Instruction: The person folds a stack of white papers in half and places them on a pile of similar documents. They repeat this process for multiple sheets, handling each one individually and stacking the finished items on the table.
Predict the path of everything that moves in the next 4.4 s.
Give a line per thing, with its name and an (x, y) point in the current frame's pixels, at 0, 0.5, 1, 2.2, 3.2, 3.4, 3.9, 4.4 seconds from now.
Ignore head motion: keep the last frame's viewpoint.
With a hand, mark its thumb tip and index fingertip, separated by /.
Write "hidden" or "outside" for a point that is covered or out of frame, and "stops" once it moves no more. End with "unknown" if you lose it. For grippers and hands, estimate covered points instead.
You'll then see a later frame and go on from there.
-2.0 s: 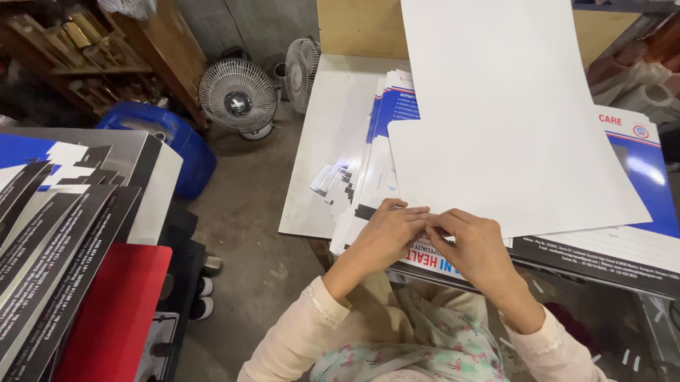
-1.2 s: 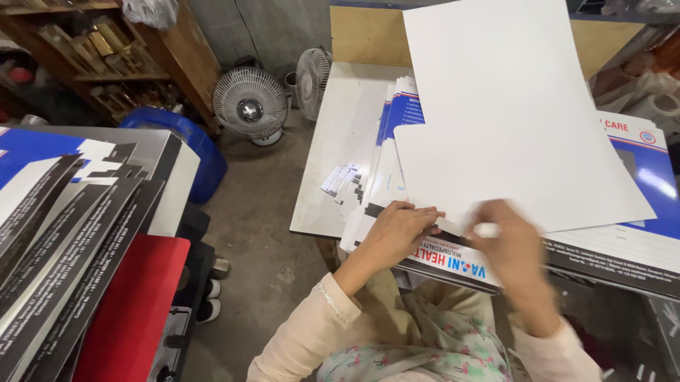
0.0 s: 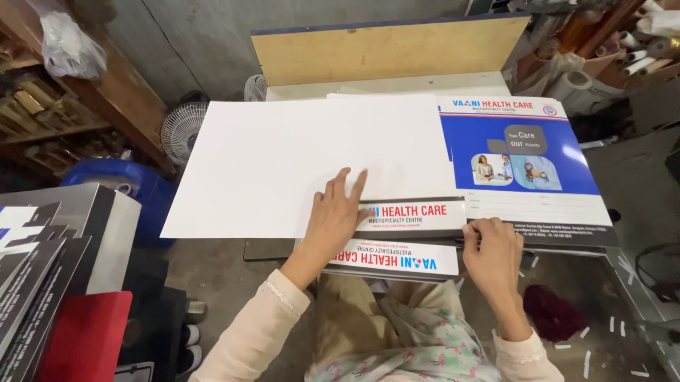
printed folder sheet with white back: (317, 164) (325, 167) (326, 164) outside outside stops
printed folder sheet with white back: (499, 170) (499, 170) (499, 170) (499, 170) (420, 184) (424, 180) (350, 68) (339, 140)
left hand: (374, 214)/(363, 172) (373, 210)/(363, 180) (418, 252)/(393, 199) outside (313, 349)/(309, 316) (380, 346)/(372, 315) (401, 205)/(417, 161) (381, 194)/(365, 183)
right hand: (464, 229)/(470, 232) (344, 283)/(370, 213) (430, 254)/(447, 202) outside (385, 294)/(373, 263) (421, 236)/(416, 233) (499, 199)/(482, 200) (423, 199)/(431, 187)

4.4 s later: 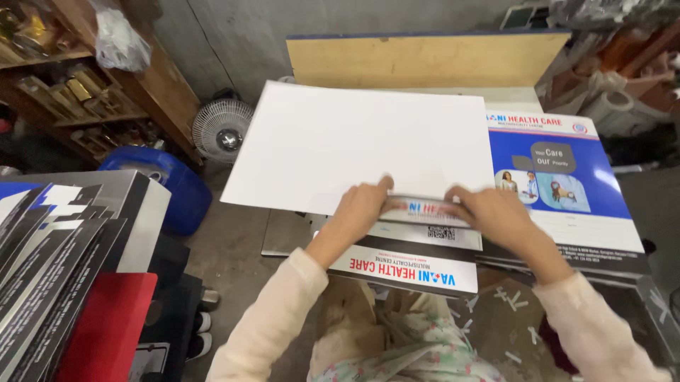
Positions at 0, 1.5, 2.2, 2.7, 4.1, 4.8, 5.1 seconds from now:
printed folder sheet with white back: (367, 149) (435, 104) (435, 110) (424, 118) (414, 118) (389, 132) (377, 140)
left hand: (403, 204)/(388, 191) (367, 200)/(367, 179) (379, 233)/(377, 202) (380, 225)/(381, 216) (376, 228)/(379, 224) (416, 235)/(406, 238) (425, 248)/(425, 246)
right hand: (445, 212)/(453, 200) (401, 223)/(394, 219) (393, 230)/(393, 202) (402, 221)/(401, 209) (389, 225)/(386, 220) (570, 282)/(594, 273) (444, 249)/(446, 245)

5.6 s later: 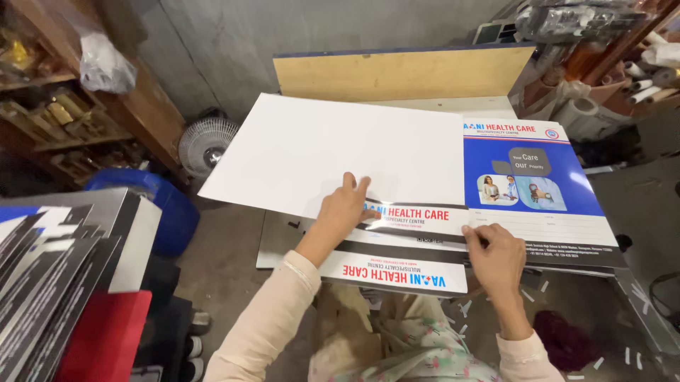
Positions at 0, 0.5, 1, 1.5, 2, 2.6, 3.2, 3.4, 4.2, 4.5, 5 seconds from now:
printed folder sheet with white back: (348, 159) (355, 158) (349, 160) (388, 199) (91, 202) hidden outside stops
printed folder sheet with white back: (510, 191) (510, 191) (510, 191) (510, 191) (510, 191) (510, 191) (510, 191) (510, 191) (462, 94) (328, 127) (353, 159)
left hand: (378, 217)/(364, 181) (378, 214)/(372, 184) (374, 214)/(362, 185) (421, 297)/(431, 269) (89, 300)/(122, 269) outside outside outside (446, 291)/(417, 226) (418, 220)/(425, 180) (405, 214)/(388, 194)
right hand: (464, 231)/(472, 240) (363, 259)/(365, 217) (433, 257)/(455, 217) (451, 285)/(448, 290) (245, 292)/(210, 244) outside (93, 367)/(20, 329) (324, 278)/(324, 225) (559, 192)/(537, 161) (488, 204)/(472, 189) (434, 209)/(441, 200)

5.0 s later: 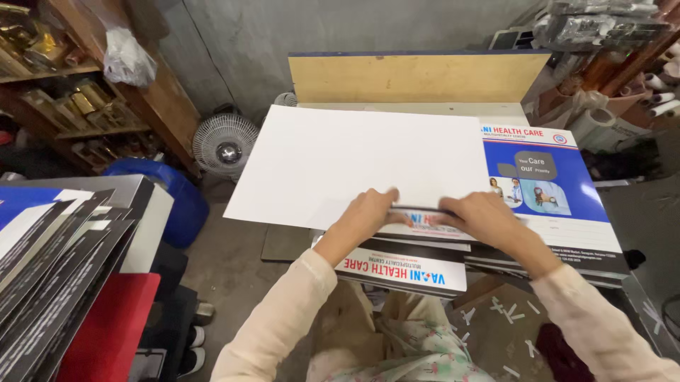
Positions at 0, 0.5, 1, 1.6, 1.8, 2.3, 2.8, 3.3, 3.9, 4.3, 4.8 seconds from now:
printed folder sheet with white back: (361, 170) (363, 175) (478, 166) (418, 130) (419, 132) (416, 141) (416, 143) (412, 141) (412, 146) (389, 157) (377, 156)
left hand: (410, 227)/(394, 206) (394, 225)/(387, 194) (391, 145)/(393, 136) (375, 244)/(369, 240) (373, 246)/(367, 215) (367, 258)/(370, 239) (362, 247)/(366, 234) (364, 245)/(364, 239) (367, 243)/(357, 244) (406, 257)/(397, 261) (366, 208)/(353, 188)
right hand: (440, 223)/(447, 215) (499, 228)/(514, 201) (498, 285)/(489, 273) (385, 241)/(380, 237) (380, 240)/(385, 220) (387, 242)/(392, 239) (371, 240)/(371, 235) (372, 240)/(369, 234) (498, 252)/(508, 243) (449, 278)/(454, 265) (460, 250)/(463, 249)

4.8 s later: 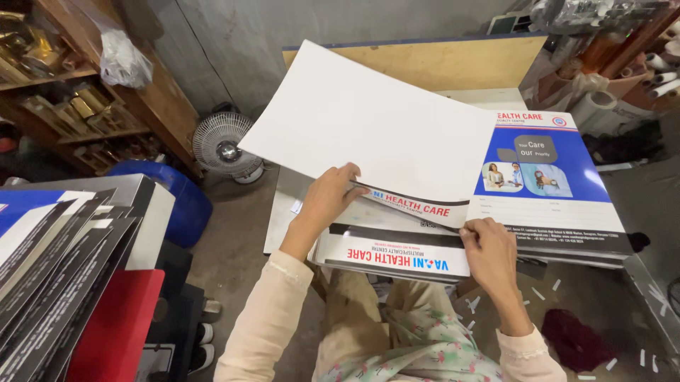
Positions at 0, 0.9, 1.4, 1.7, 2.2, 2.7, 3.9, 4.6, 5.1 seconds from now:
printed folder sheet with white back: (377, 138) (355, 153) (382, 155) (392, 163) (410, 197) outside outside stops
printed folder sheet with white back: (515, 186) (515, 186) (515, 186) (515, 186) (515, 186) (515, 186) (447, 196) (359, 135) (361, 154)
left hand: (368, 191)/(354, 171) (374, 198)/(370, 173) (412, 235)/(399, 196) (370, 230)/(374, 206) (395, 283)/(399, 239) outside (334, 323)/(332, 309) (390, 230)/(401, 209) (401, 201)/(394, 173)
right hand: (465, 229)/(468, 228) (423, 244)/(459, 195) (433, 282)/(449, 235) (426, 282)/(430, 258) (437, 301)/(432, 286) (50, 292)/outside (403, 282)/(388, 253) (447, 235)/(459, 220) (419, 198)/(415, 171)

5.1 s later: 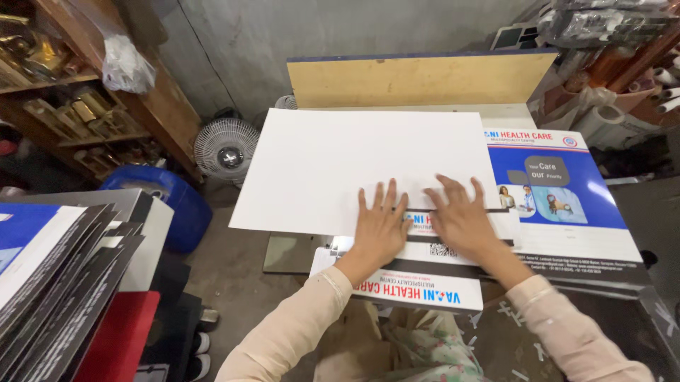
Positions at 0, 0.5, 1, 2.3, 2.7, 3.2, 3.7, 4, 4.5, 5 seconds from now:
printed folder sheet with white back: (372, 170) (375, 169) (472, 155) (434, 125) (425, 140) (414, 132) (412, 132) (409, 134) (409, 138) (383, 148)
left hand: (412, 218)/(405, 190) (395, 241)/(390, 196) (390, 145)/(373, 141) (380, 254)/(389, 210) (384, 236)/(383, 225) (375, 238)/(383, 228) (378, 239)/(380, 235) (377, 238)/(382, 233) (378, 235)/(380, 232) (413, 240)/(406, 240)
right hand: (431, 216)/(427, 189) (513, 233)/(528, 204) (487, 301)/(475, 292) (412, 233)/(415, 224) (395, 235)/(393, 228) (386, 229)/(386, 224) (387, 230)/(386, 228) (387, 230)/(386, 230) (387, 227)/(388, 224) (598, 299)/(613, 289)

